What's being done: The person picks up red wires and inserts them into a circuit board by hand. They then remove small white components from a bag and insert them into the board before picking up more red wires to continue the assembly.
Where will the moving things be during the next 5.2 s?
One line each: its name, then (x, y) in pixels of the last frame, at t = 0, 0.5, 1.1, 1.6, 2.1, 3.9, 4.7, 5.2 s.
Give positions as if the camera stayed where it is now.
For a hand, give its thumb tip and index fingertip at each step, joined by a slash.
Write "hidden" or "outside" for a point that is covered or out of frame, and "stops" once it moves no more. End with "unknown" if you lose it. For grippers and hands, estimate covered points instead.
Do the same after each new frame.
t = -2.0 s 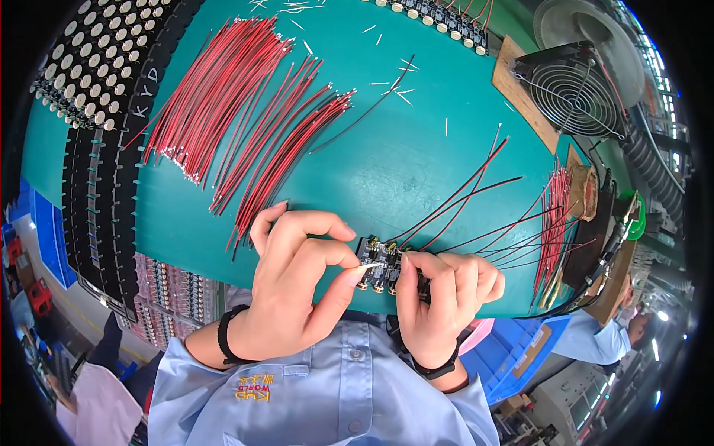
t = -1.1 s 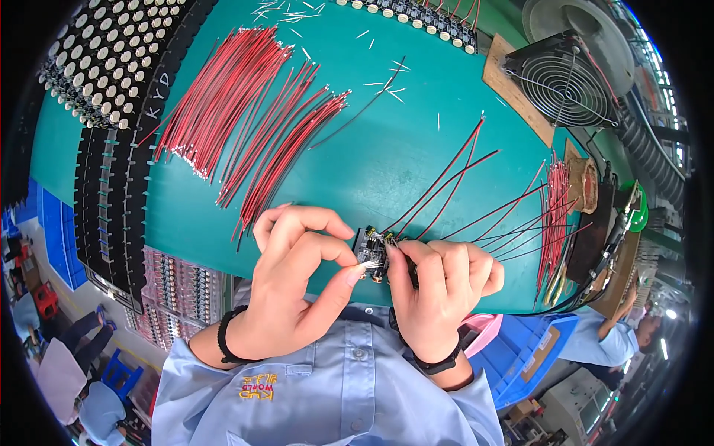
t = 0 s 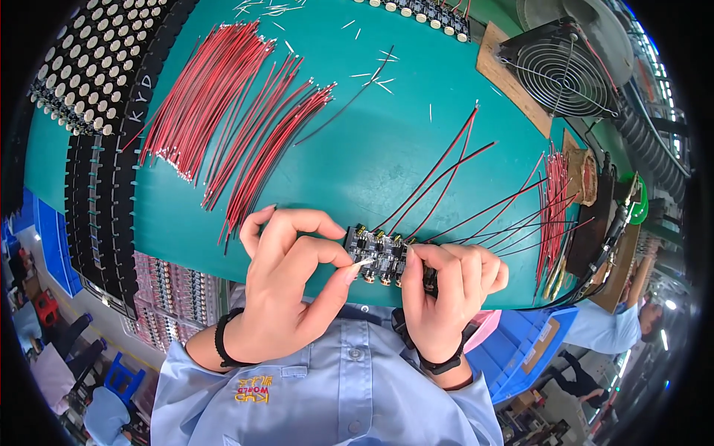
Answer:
small bunch of white pins: (364, 262) (368, 267) (383, 295) (374, 278) (375, 278) (377, 282) (401, 309) (394, 294)
left hand: (348, 272)/(340, 262) (347, 276)/(339, 267) (366, 303)/(359, 294) (357, 288)/(352, 281) (356, 287)/(351, 281) (357, 291)/(348, 284) (387, 311)/(382, 304) (380, 298)/(375, 289)
right hand: (411, 255)/(419, 253) (409, 252)/(416, 248) (381, 302)/(396, 292) (427, 259)/(433, 261) (425, 254)/(431, 256) (438, 256)/(446, 259) (399, 311)/(414, 305) (449, 259)/(457, 262)

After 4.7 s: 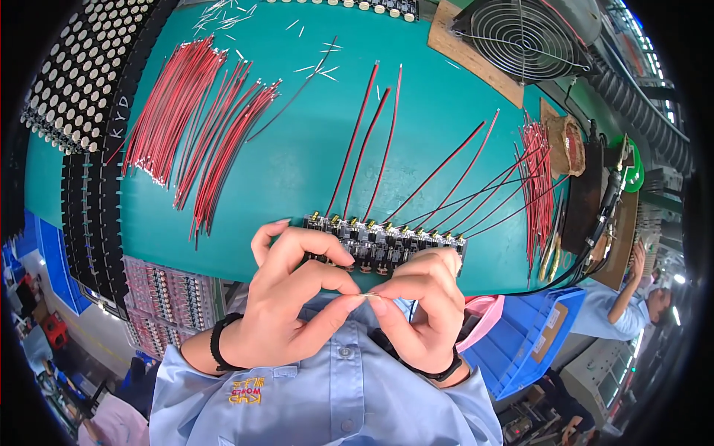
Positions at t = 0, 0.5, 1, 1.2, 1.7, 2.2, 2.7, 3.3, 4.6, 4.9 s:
small bunch of white pins: (367, 295) (357, 280) (355, 278) (354, 278) (369, 283) (383, 295) (397, 295) (368, 274) (397, 295) (392, 284)
left hand: (352, 299)/(345, 290) (344, 285)/(336, 276) unknown
right hand: (368, 299)/(381, 291) (422, 243)/(429, 245) unknown

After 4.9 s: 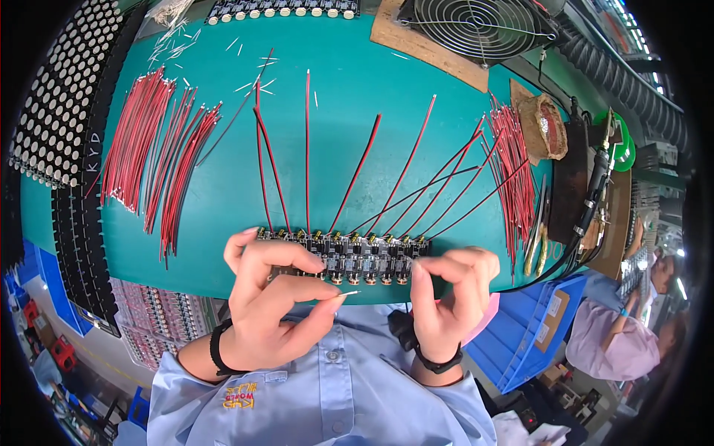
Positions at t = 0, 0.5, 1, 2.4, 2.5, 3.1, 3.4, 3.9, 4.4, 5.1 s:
small bunch of white pins: (349, 293) (345, 288) (356, 293) (350, 300) (350, 300) (364, 306) (358, 304) (347, 296) (258, 248) (209, 210)
left hand: (335, 301)/(329, 292) (327, 298)/(323, 290) (337, 300)/(332, 293) (334, 307)/(328, 299) (334, 308)/(328, 299) (347, 312)/(344, 303) (344, 313)/(339, 306) (330, 303)/(326, 297) (249, 261)/(240, 259) (198, 226)/(189, 220)

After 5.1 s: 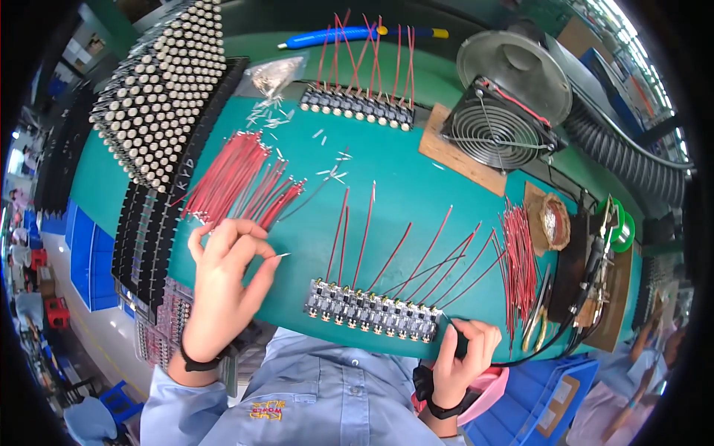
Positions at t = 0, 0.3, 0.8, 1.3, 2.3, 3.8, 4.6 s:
black circuit board strip with red wires: (374, 311) (374, 311) (374, 311) (372, 300) (353, 280) (353, 280) (368, 309)
small bunch of white pins: (282, 255) (275, 140) hidden hidden hidden hidden hidden
left hand: (269, 264)/(266, 257) (262, 146)/(260, 141) (282, 301)/(280, 275) (308, 311)/(302, 285) (308, 325)/(316, 303) (329, 355)/(320, 352) (286, 292)/(282, 292)
right hand: (445, 330)/(455, 326) (450, 327)/(456, 325) (440, 335)/(448, 330) (422, 342)/(433, 335) (406, 335)/(412, 330) (343, 378)/(345, 369) (437, 334)/(444, 335)

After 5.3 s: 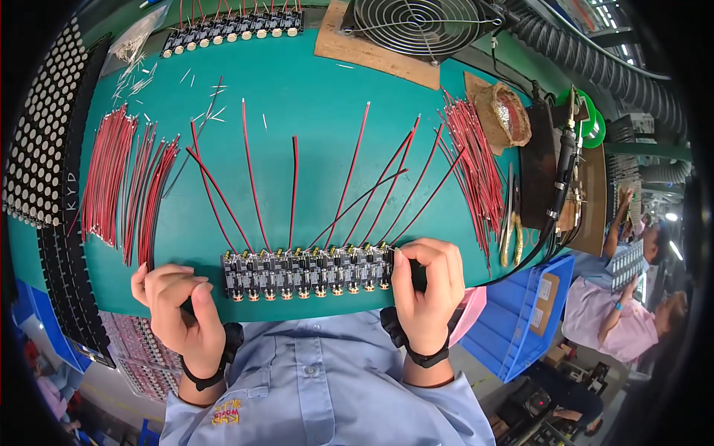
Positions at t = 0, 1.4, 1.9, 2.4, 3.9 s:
black circuit board strip with red wires: (309, 272) hidden hidden (307, 270) (308, 254)

